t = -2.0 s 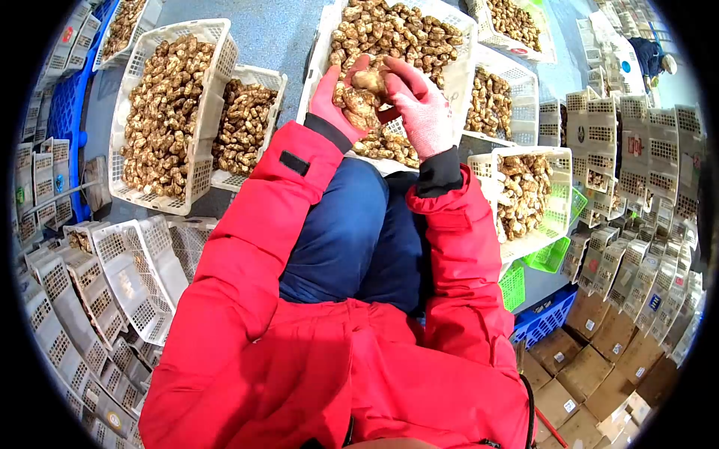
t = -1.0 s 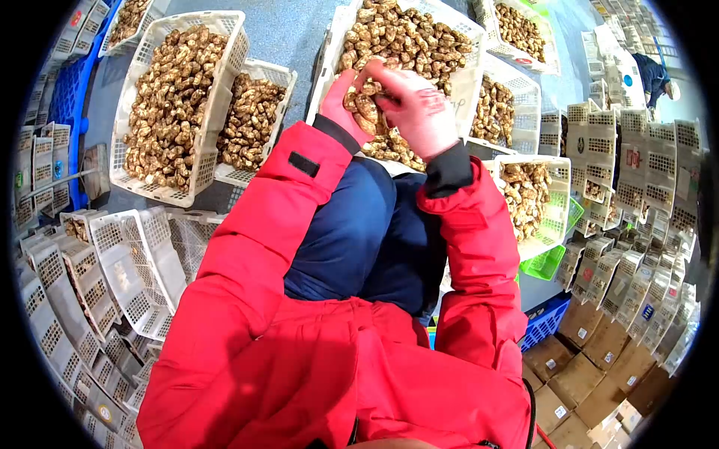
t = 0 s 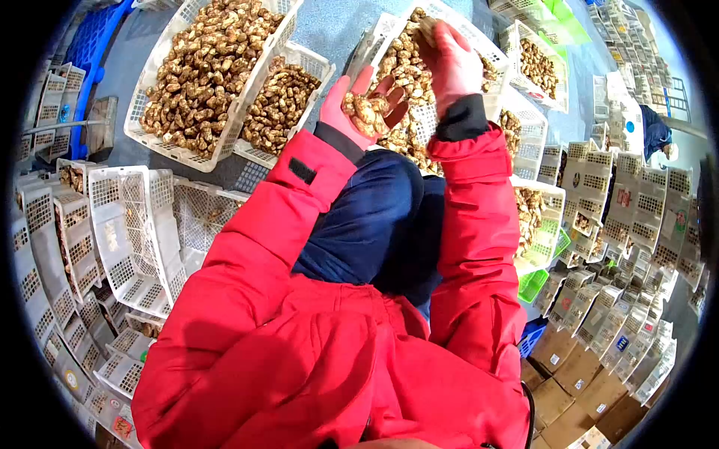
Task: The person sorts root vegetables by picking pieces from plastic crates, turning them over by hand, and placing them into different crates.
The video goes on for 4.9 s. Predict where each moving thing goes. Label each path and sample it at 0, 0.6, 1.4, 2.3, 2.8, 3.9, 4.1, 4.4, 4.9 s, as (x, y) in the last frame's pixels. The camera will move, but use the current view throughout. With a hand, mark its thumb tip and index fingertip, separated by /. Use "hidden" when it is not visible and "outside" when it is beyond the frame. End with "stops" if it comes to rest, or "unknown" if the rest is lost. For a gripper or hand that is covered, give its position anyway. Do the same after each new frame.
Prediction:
handful of brown tubers: (366, 112) (361, 105) (344, 88) (323, 94) (310, 102) (291, 111) (275, 111) hidden hidden
left hand: (345, 76)/(371, 70) (326, 75)/(355, 59) (305, 72)/(333, 52) (295, 80)/(316, 63) (290, 81)/(314, 63) (264, 99)/(281, 85) (252, 111)/(276, 97) (303, 82)/(324, 80) (407, 114)/(391, 113)
right hand: (435, 26)/(427, 18) (418, 80)/(408, 58) (344, 126)/(345, 90) (423, 44)/(427, 32) (318, 87)/(323, 64) outside (399, 32)/(386, 25) (450, 132)/(445, 130) (425, 137)/(428, 134)

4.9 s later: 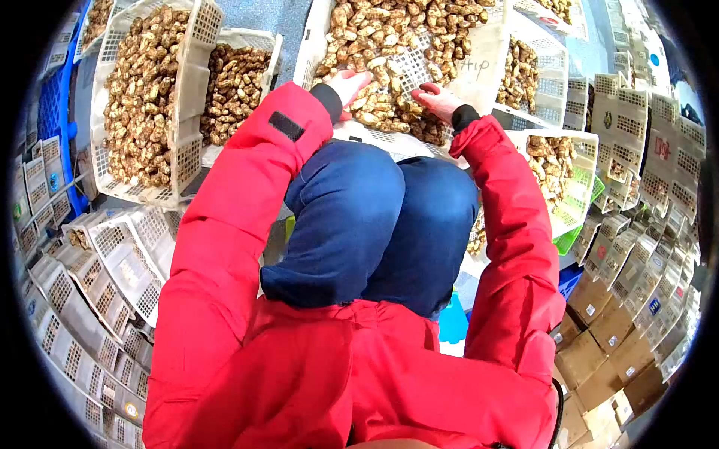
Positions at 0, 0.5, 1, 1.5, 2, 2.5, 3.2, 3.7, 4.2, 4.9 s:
handful of brown tubers: hidden hidden (397, 104) (390, 105) (373, 57) (358, 48) (366, 55) (370, 59) (353, 52) (291, 64)
left hand: (374, 75)/(359, 75) (385, 94)/(376, 97) (384, 84)/(376, 89) (388, 87)/(378, 88) (351, 31)/(386, 32) (318, 36)/(359, 18) (327, 38)/(373, 23) (330, 41)/(377, 26) (313, 38)/(347, 21) (263, 60)/(297, 31)
right hand: (414, 93)/(419, 87) (395, 81)/(393, 87) (401, 83)/(399, 89) (387, 73)/(381, 80) (414, 62)/(402, 34) (384, 93)/(390, 48) (462, 79)/(430, 39) (473, 70)/(446, 47) outside (413, 63)/(400, 13)

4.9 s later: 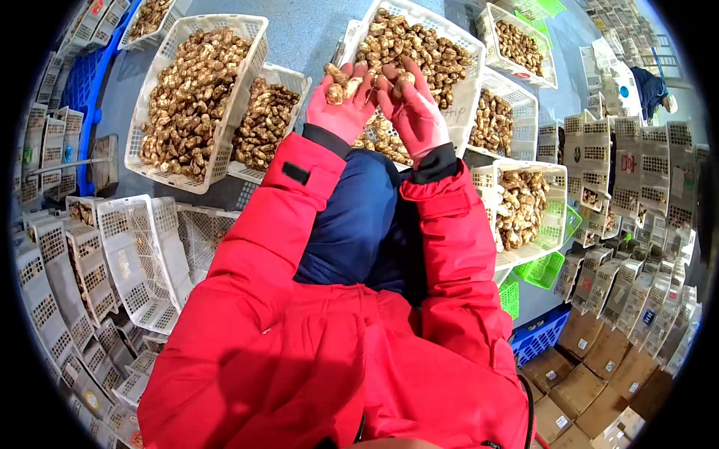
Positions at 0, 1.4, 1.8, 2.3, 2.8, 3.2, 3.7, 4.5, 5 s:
handful of brown tubers: (342, 84) (271, 117) hidden hidden hidden hidden hidden hidden hidden
left hand: (326, 78)/(348, 66) (259, 117)/(282, 116) (376, 78)/(368, 79) (370, 72)/(381, 77) (372, 67)/(400, 69) (368, 72)/(393, 67) (365, 71)/(393, 67) (372, 73)/(398, 70) (377, 72)/(400, 69)
right hand: (411, 84)/(405, 62) (425, 97)/(420, 96) (399, 85)/(411, 78) (400, 75)/(392, 74) (424, 98)/(428, 76) (410, 102)/(414, 84) (404, 100)/(410, 80) (442, 96)/(446, 73) (432, 105)/(433, 78)

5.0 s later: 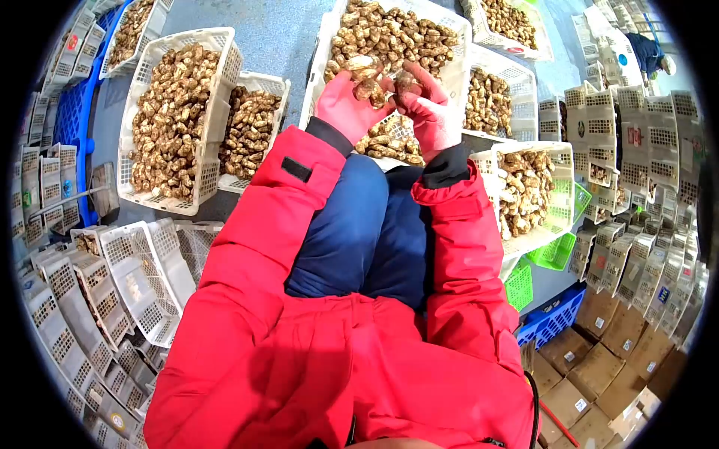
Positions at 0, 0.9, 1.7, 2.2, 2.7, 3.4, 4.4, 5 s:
handful of brown tubers: (366, 81) (350, 90) (353, 94) (347, 92) (350, 93) (239, 136) hidden hidden
left hand: (343, 70)/(369, 61) (327, 72)/(354, 60) (330, 73)/(355, 62) (328, 72)/(348, 62) (332, 74)/(353, 64) (222, 134)/(241, 127) (362, 106)/(362, 107) (354, 90)/(366, 97)
right hand: (407, 98)/(407, 67) (404, 87)/(403, 64) (368, 93)/(382, 66) (421, 74)/(418, 50) (391, 90)/(396, 57) (413, 85)/(405, 77) (380, 108)/(375, 115) (377, 101)/(370, 102)

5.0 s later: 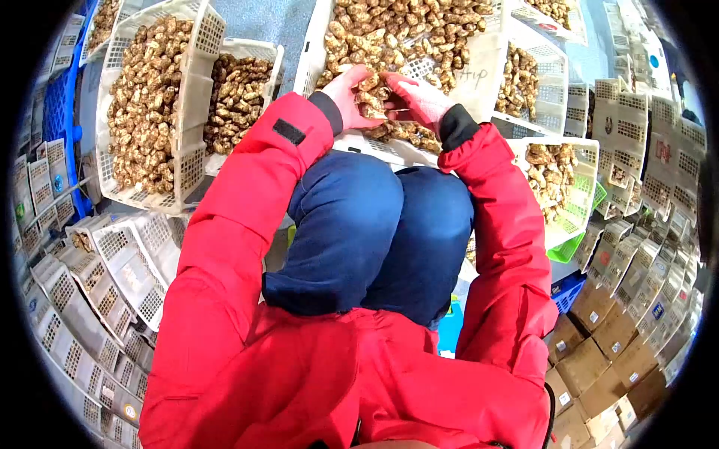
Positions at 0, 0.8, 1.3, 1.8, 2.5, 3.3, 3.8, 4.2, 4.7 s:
handful of brown tubers: (373, 97) (378, 66) (365, 66) (363, 69) (366, 81) (225, 97) (194, 144) (184, 169) (179, 173)
knobby brown tuber: hidden (429, 85) (430, 101) (457, 110) hidden hidden hidden hidden hidden
oblong brown tuber: hidden hidden hidden hidden hidden hidden (241, 84) outside (66, 110)
left hand: (362, 64)/(378, 72) (342, 41)/(380, 17) (323, 41)/(357, 22) (325, 42)/(361, 24) (333, 44)/(371, 29) (183, 97)/(209, 51) (156, 139)/(159, 107) (151, 159)/(152, 133) (146, 161)/(154, 130)
right hand: (391, 79)/(381, 78) (431, 97)/(446, 66) (468, 103)/(462, 57) (489, 103)/(485, 63) (430, 54)/(428, 22) (239, 142)/(221, 91) (230, 100)/(232, 25) (125, 10)/outside (62, 131)/(71, 66)

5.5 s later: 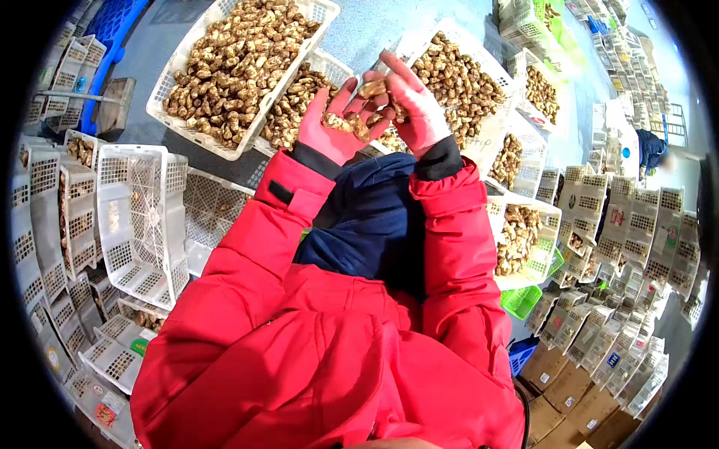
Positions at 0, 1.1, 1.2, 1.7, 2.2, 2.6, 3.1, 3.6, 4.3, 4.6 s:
pale mottled tuber: (398, 110) (454, 128) (468, 134) (476, 152) (472, 143) (473, 141) (459, 120) (464, 123) hidden hidden
left hand: (322, 89)/(357, 79) (267, 107)/(284, 115) (263, 126)/(280, 132) (325, 159)/(318, 150) (318, 161)/(315, 164) (320, 133)/(320, 125) (435, 116)/(438, 106) (437, 100)/(435, 95) (406, 110)/(410, 113) (401, 109)/(405, 114)
right hand: (393, 76)/(383, 58) (467, 102)/(451, 92) (484, 111)/(466, 98) (487, 139)/(486, 126) (502, 134)/(480, 119) (486, 135)/(482, 118) (465, 129)/(469, 113) (467, 137)/(463, 111) (504, 140)/(494, 128) (505, 141)/(492, 128)

